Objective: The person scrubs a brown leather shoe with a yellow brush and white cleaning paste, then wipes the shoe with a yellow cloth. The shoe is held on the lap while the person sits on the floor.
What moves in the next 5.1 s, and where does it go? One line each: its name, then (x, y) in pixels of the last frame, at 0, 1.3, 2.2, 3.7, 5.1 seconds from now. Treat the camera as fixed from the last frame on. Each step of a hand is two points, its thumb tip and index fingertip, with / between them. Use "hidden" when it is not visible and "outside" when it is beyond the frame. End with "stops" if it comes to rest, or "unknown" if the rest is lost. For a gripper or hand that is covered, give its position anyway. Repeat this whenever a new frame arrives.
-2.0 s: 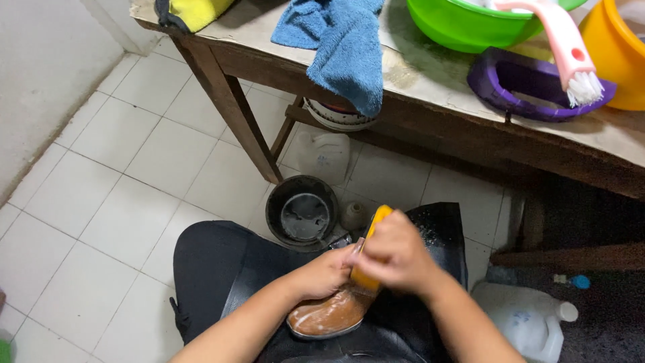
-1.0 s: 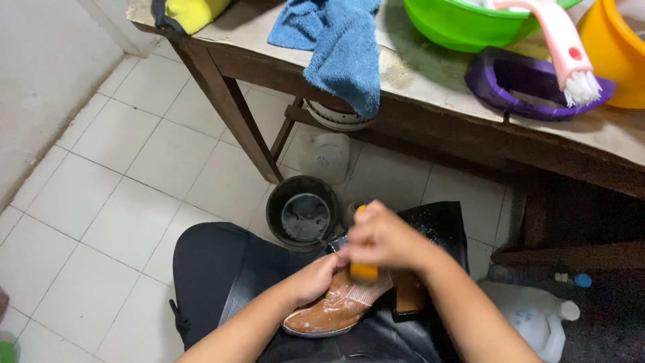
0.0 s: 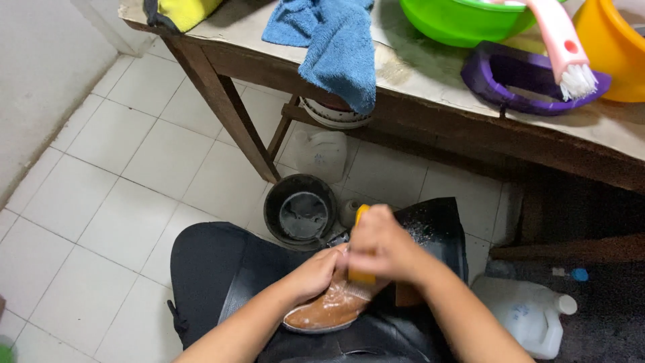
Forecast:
brown leather heeled boot: (348, 294) (337, 302) (359, 283) stops
yellow scrub brush: (362, 245) (358, 248) (391, 210) (391, 213) (380, 226)
right hand: (339, 260)/(364, 263) (338, 294)/(352, 274) (366, 214)/(379, 211) (367, 216)/(379, 217) (355, 232)/(370, 232)

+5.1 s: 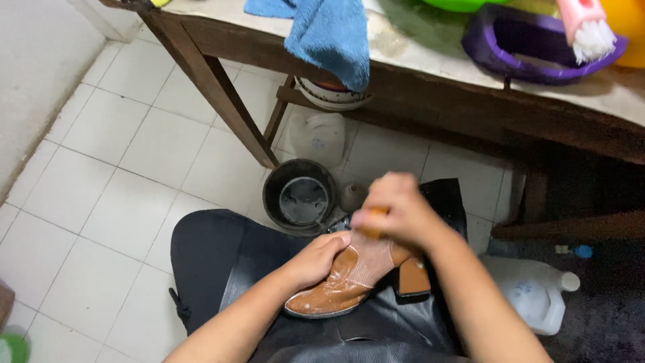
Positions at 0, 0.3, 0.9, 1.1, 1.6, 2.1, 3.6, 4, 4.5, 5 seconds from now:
brown leather heeled boot: (358, 270) (347, 284) (360, 272) (346, 287) (361, 267) (359, 273) (358, 262) (354, 260) (333, 253) (344, 237)
yellow scrub brush: (378, 212) (364, 220) (388, 207) (357, 227) (401, 196) (403, 200) (410, 190) (413, 195) (379, 230) (391, 203)
left hand: (346, 240)/(361, 242) (348, 240)/(363, 248) (352, 239)/(370, 244) (347, 240)/(361, 249) (356, 255)/(362, 254) (368, 267)/(369, 255) (357, 265)/(374, 241) (355, 260)/(368, 243) (347, 239)/(349, 205) (312, 190)/(310, 172)
right hand: (352, 218)/(368, 218) (343, 256)/(368, 250) (363, 208)/(379, 210) (336, 260)/(358, 256) (376, 200)/(387, 203) (377, 202)/(391, 204) (386, 187)/(400, 195) (390, 191)/(410, 204) (358, 236)/(345, 206) (377, 216)/(379, 214)

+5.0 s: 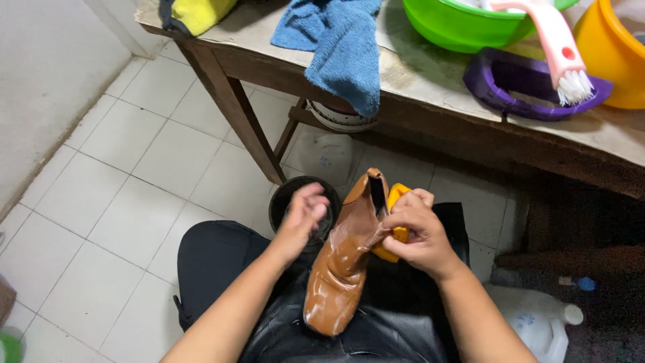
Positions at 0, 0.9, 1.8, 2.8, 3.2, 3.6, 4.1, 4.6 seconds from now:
brown leather heeled boot: (348, 252) (340, 233) (334, 233) (342, 246) (339, 240) (341, 235) (344, 247) (340, 240)
yellow scrub brush: (394, 222) (383, 244) (345, 223) (368, 204) (349, 219) (345, 241) (386, 206) (381, 233)
left hand: (319, 206)/(318, 188) (338, 245)/(334, 216) (317, 217)/(343, 216) (322, 219)/(355, 223) (321, 219)/(350, 220) (333, 231)/(349, 216) (328, 240)/(346, 235) (335, 237)/(340, 222)
right hand: (381, 234)/(382, 231) (361, 232)/(360, 220) (323, 246)/(346, 247) (353, 200)/(374, 215) (319, 244)/(346, 248) (322, 255)/(347, 266) (373, 198)/(381, 206) (371, 218)/(380, 229)

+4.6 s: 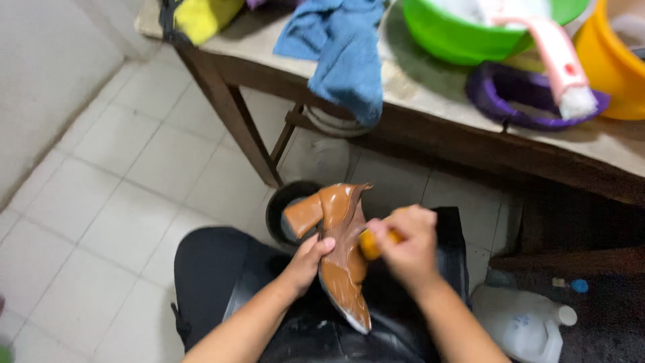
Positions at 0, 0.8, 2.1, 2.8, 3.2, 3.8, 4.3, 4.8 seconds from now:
yellow scrub brush: (381, 239) (363, 245) (375, 230) (344, 244) (366, 208) (373, 215) (364, 229) (397, 217)
left hand: (334, 242)/(339, 227) (337, 245)/(346, 236) (327, 221)/(355, 227) (323, 229)/(352, 228) (323, 242)/(351, 238) (328, 250)/(352, 235) (328, 252)/(348, 237) (327, 250)/(339, 230)
right hand: (371, 224)/(380, 234) (341, 248)/(356, 256) (359, 235)/(372, 246) (323, 267)/(350, 272) (351, 207)/(377, 228) (367, 215)/(387, 237) (356, 214)/(372, 231) (391, 201)/(398, 216)

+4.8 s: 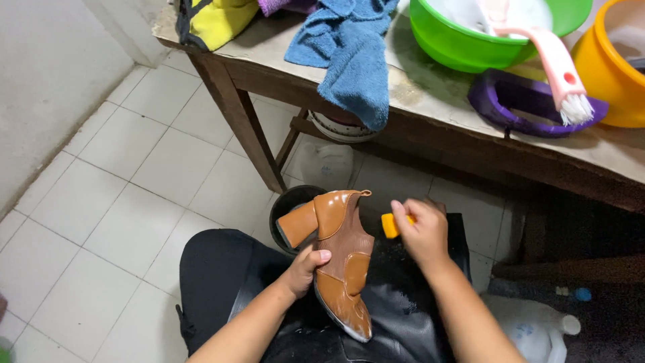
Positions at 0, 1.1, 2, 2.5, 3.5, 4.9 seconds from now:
brown leather heeled boot: (340, 252) (337, 251) (340, 257) (345, 260) (338, 255) (312, 207)
yellow scrub brush: (400, 222) (395, 217) (358, 234) (392, 207) (352, 219) (390, 164)
left hand: (331, 254)/(343, 234) (327, 252)/(340, 229) (333, 257)/(350, 243) (330, 261)/(348, 243) (332, 248)/(349, 233) (293, 188)/(323, 163)
right hand: (395, 206)/(402, 221) (388, 200)/(395, 214) (343, 242)/(365, 258) (388, 190)/(400, 214) (348, 218)/(360, 234) (357, 191)/(388, 192)

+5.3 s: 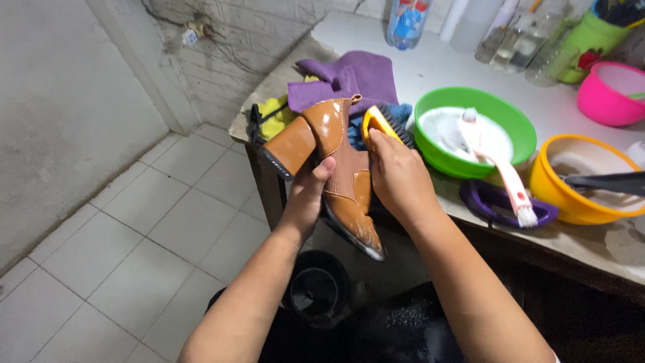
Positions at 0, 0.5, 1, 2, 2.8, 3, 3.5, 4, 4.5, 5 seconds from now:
brown leather heeled boot: (335, 171) (354, 193) (622, 265) outside (524, 323) (444, 293) (352, 295) (328, 263) (319, 254) (299, 264)
yellow cloth with dark backing: hidden outside outside outside (577, 296) (481, 310) (387, 279) (375, 356) (341, 309) (407, 322)
left hand: (335, 158)/(325, 134) (354, 192)/(344, 161) outside/(637, 252) outside (534, 297)/(527, 271) (450, 285)/(446, 270) (369, 283)/(366, 290) (314, 265)/(327, 247) (300, 257)/(305, 233) (267, 250)/(288, 235)
right hand: (374, 154)/(370, 133) (399, 202)/(383, 185) outside outside (607, 330)/(612, 305) (491, 347)/(499, 335) (389, 299)/(394, 270) outside/(383, 362) (368, 338)/(349, 323) (441, 345)/(436, 321)

